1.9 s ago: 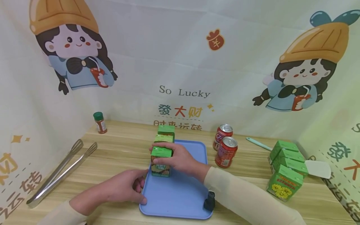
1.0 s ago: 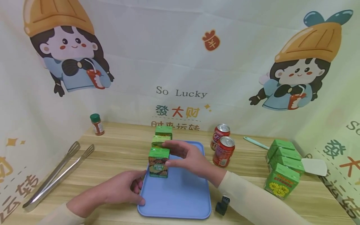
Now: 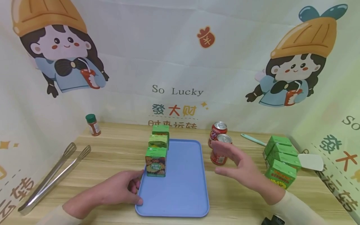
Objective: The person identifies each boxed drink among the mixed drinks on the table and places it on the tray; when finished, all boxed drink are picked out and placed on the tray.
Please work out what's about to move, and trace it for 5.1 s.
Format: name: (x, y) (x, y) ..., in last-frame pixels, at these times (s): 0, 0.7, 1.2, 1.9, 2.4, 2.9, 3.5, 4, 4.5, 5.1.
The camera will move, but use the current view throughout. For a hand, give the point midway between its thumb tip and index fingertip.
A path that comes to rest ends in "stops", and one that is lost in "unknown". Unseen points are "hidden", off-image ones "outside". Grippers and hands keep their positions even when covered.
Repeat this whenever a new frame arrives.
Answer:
green carton with yellow flowers: (281, 174) (281, 174) (281, 174) (278, 177) (279, 178) (280, 179) (278, 179) (274, 181) (258, 182) (226, 168)
right hand: (208, 152) (246, 155) (257, 160) (262, 165) (261, 166) (261, 164) (261, 165) (256, 165) (242, 166) (211, 155)

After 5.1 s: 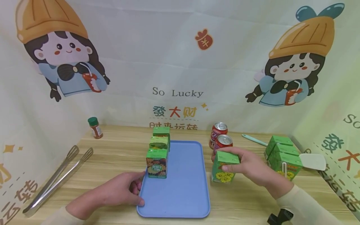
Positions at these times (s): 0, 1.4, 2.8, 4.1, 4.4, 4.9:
green carton with yellow flowers: (225, 167) (189, 143) (187, 140) stops
right hand: (212, 155) (179, 134) (177, 130) (186, 136) (196, 141) (219, 146)

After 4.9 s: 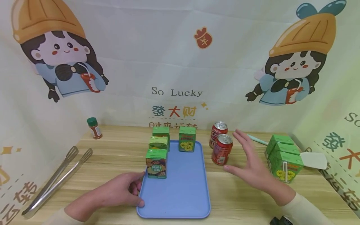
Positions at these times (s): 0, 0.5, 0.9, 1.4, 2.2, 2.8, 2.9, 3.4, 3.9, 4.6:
green flower carton with straw: (286, 167) (286, 167) (286, 167) (286, 167) (286, 168) (286, 169) (287, 170) (286, 171) (283, 172) (259, 175)
right hand: (220, 146) (237, 151) (256, 152) (265, 154) (270, 157) (270, 155) (271, 155) (267, 155) (264, 155) (242, 161)

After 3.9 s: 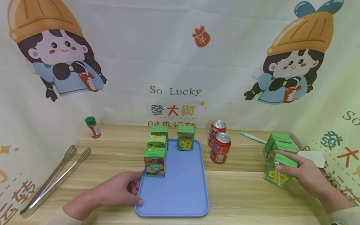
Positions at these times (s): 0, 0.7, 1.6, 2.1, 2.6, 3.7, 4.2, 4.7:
green flower carton with straw: (280, 170) (257, 174) (212, 162) (194, 154) (187, 150) stops
right hand: (262, 154) (240, 160) (198, 150) (182, 143) (175, 138) (172, 138) (173, 136) (175, 134)

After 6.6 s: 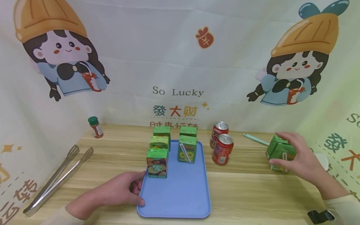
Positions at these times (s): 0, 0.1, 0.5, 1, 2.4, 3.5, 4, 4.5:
green flower carton with straw: (283, 156) (283, 156) (283, 156) (283, 158) (286, 161) (281, 162) (270, 164) (253, 167)
right hand: (261, 145) (263, 145) (267, 149) (268, 150) (269, 148) (266, 150) (254, 151) (237, 155)

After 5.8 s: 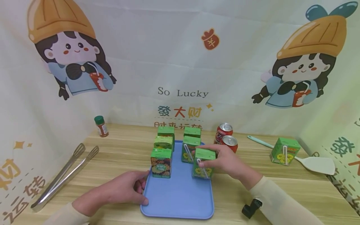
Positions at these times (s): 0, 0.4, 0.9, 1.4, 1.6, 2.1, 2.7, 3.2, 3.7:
green flower carton with straw: (204, 164) (196, 163) (191, 163) stops
right hand: (192, 153) (185, 152) (180, 152) (178, 152) (180, 151) (187, 145) (205, 139) (223, 139) (239, 137)

